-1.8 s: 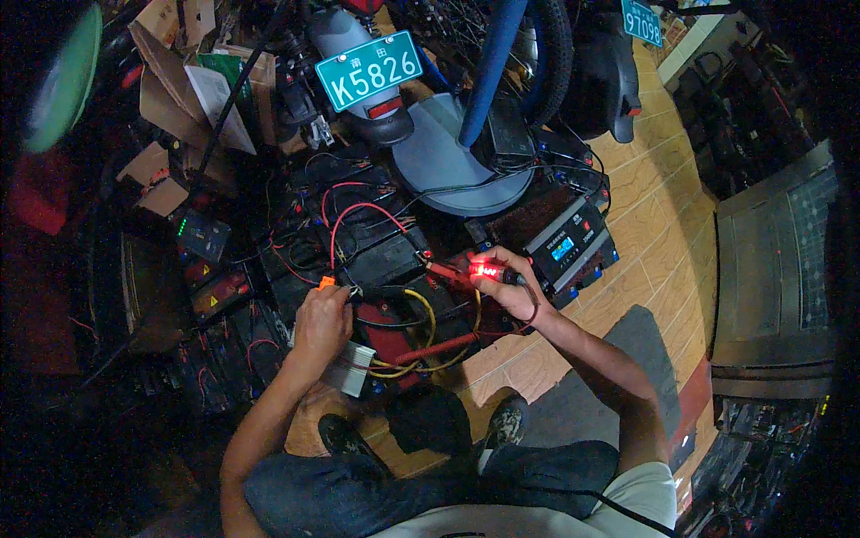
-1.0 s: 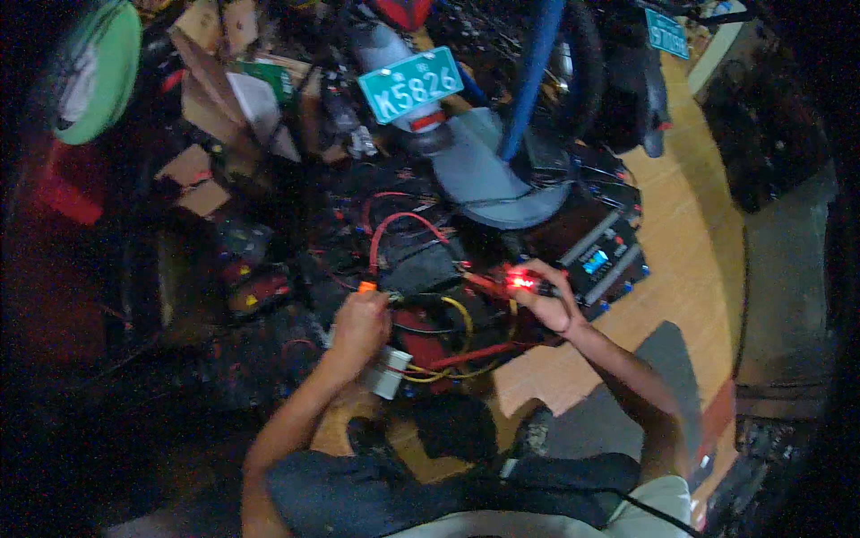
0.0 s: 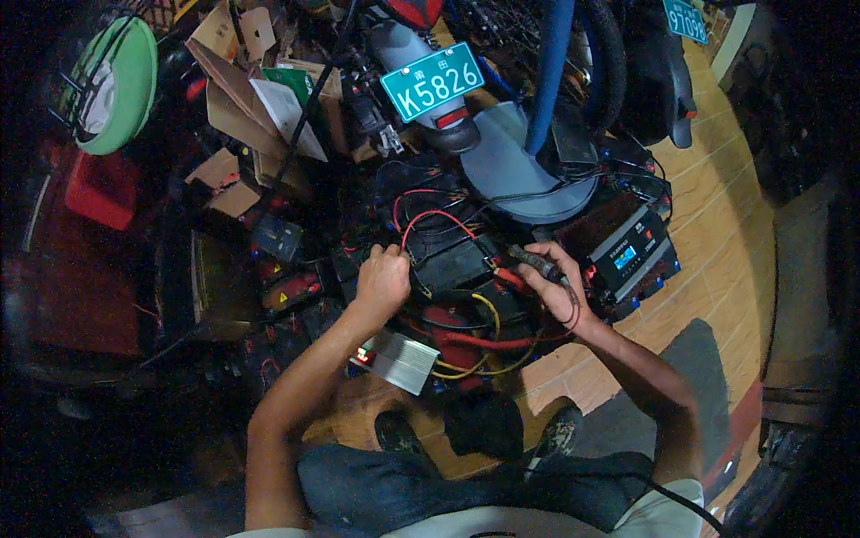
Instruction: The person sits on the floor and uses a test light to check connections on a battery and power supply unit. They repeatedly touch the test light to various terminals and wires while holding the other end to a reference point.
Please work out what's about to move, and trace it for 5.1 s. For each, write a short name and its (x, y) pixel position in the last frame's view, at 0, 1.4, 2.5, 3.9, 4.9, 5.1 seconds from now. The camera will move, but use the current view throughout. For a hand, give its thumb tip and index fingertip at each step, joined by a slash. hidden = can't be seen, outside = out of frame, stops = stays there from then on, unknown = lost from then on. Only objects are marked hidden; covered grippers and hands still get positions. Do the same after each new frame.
test light with red coiled lead: (537, 264) (526, 262) (528, 256) (507, 223) stops
left hand: (401, 269)/(400, 260) (401, 272)/(401, 265) (397, 263)/(394, 249) (388, 234)/(388, 231) stops
right hand: (524, 269)/(527, 252) (514, 269)/(515, 251) (515, 261)/(516, 243) (492, 228)/(497, 211) stops

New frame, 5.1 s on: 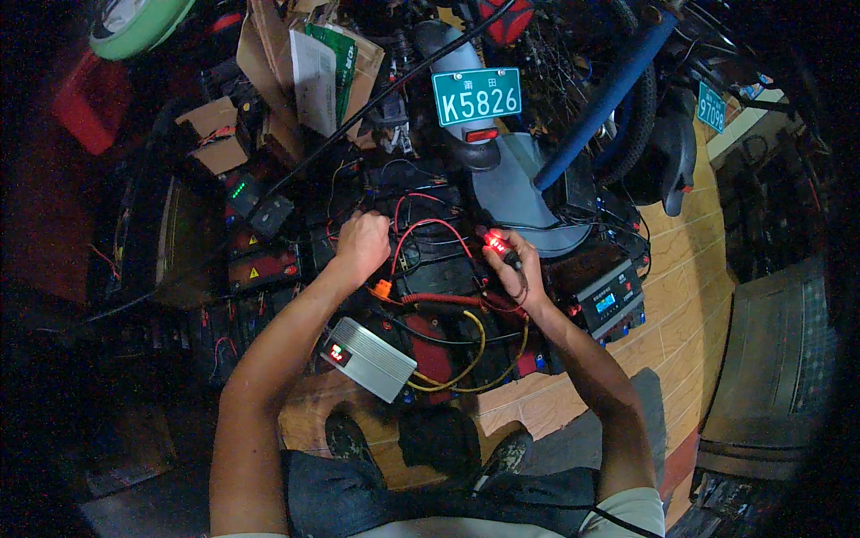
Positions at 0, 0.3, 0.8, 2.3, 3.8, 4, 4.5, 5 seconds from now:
test light with red coiled lead: (500, 247) (500, 247) (500, 246) (537, 311) (538, 308) (547, 278) (491, 207) (488, 210)
left hand: (381, 234)/(379, 232) (380, 236)/(379, 232) (379, 234)/(379, 232) (394, 307)/(396, 301) (397, 307)/(394, 303) (394, 270)/(395, 260) (369, 198)/(367, 188) (368, 201)/(363, 195)
right hand: (487, 252)/(492, 237) (488, 251)/(493, 236) (488, 252)/(493, 237) (526, 320)/(529, 306) (529, 317)/(531, 304) (529, 285)/(533, 268) (475, 208)/(481, 196) (471, 210)/(479, 197)

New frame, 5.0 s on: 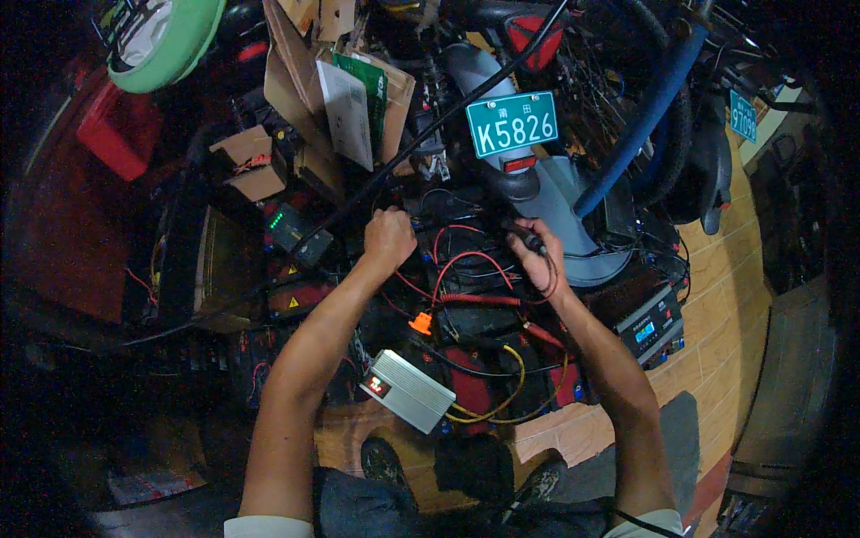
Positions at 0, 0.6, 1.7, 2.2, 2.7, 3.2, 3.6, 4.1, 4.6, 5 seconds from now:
test light with red coiled lead: (528, 238) (525, 239) (521, 240) (521, 240) (545, 251) (552, 277) (547, 274) stops
left hand: (407, 230)/(402, 225) (413, 223)/(407, 222) (417, 218)/(413, 222) (416, 216)/(411, 218) (410, 233)/(408, 222) (417, 258)/(420, 248) stops
right hand: (511, 239)/(518, 225) (510, 239)/(517, 227) (510, 248)/(518, 236) (511, 248)/(519, 235) (531, 257)/(536, 241) (539, 283)/(544, 267) (535, 280)/(541, 265) stops

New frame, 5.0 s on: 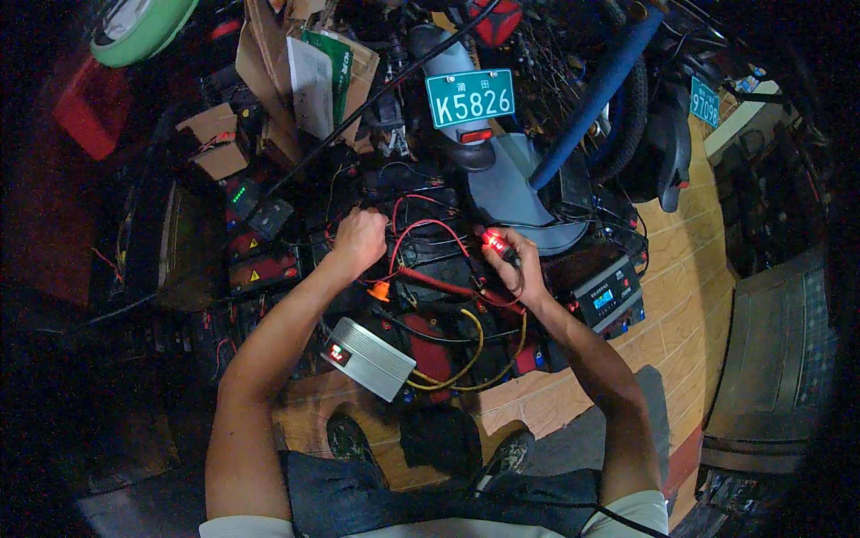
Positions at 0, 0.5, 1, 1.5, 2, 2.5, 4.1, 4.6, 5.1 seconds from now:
test light with red coiled lead: (499, 245) (498, 244) (498, 243) (549, 282) (533, 307) (530, 297) (514, 287) (514, 288) (522, 288)
left hand: (378, 230)/(380, 226) (379, 230)/(381, 224) (379, 228)/(381, 225) (386, 262)/(389, 250) (396, 302)/(396, 292) (390, 275)/(390, 261) (389, 269)/(387, 265) (390, 267)/(387, 264) (386, 274)/(389, 263)
right hand: (486, 251)/(492, 238) (487, 250)/(492, 237) (487, 249)/(493, 237) (530, 286)/(538, 263) (521, 310)/(525, 294) (517, 298)/(521, 285) (502, 290)/(508, 277) stops

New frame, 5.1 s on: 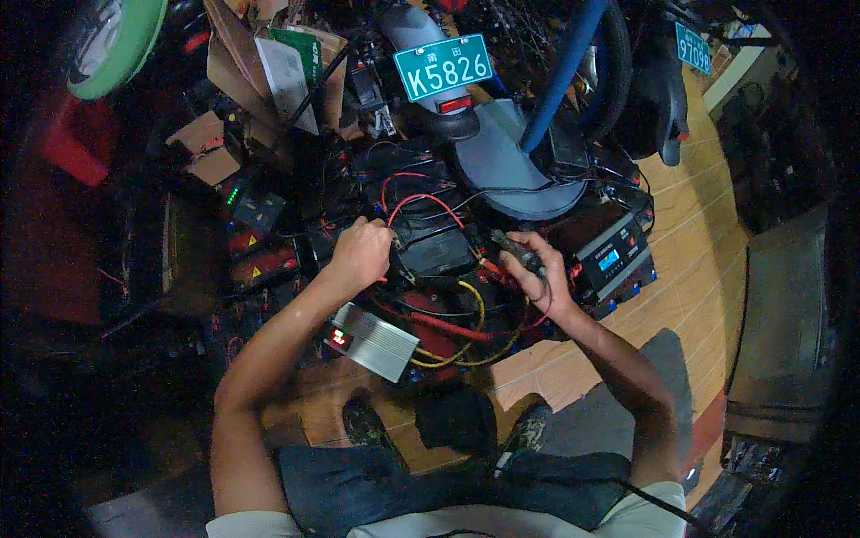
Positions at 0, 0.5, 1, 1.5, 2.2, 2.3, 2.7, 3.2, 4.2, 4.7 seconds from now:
test light with red coiled lead: (521, 254) (536, 285) (536, 287) (528, 280) (530, 285) (530, 284) (532, 285) (531, 285) (512, 297) (515, 287)
left hand: (383, 254)/(386, 243) (391, 280)/(394, 275) (396, 279)/(396, 277) (396, 279)/(396, 277) (400, 276)/(398, 278) (401, 276)/(397, 278) (401, 277)/(398, 278) (399, 277)/(396, 277) (461, 293)/(474, 290) (462, 293)/(476, 286)
right hand: (507, 256)/(510, 240) (524, 293)/(528, 276) (519, 291)/(524, 274) (521, 288)/(526, 273) (520, 295)/(524, 277) (520, 295)/(524, 277) (520, 295)/(525, 277) (523, 295)/(526, 278) (492, 306)/(509, 275) (501, 298)/(525, 271)

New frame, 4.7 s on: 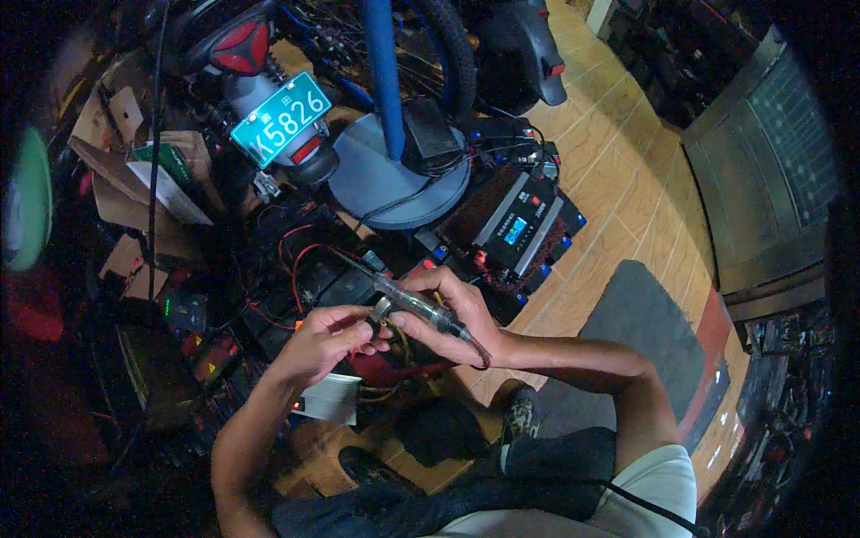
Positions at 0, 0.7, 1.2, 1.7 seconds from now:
test light with red coiled lead: (414, 304) (406, 328) hidden hidden
right hand: (397, 322)/(411, 288) (420, 330)/(428, 281) (409, 307)/(409, 284) (418, 300)/(423, 289)

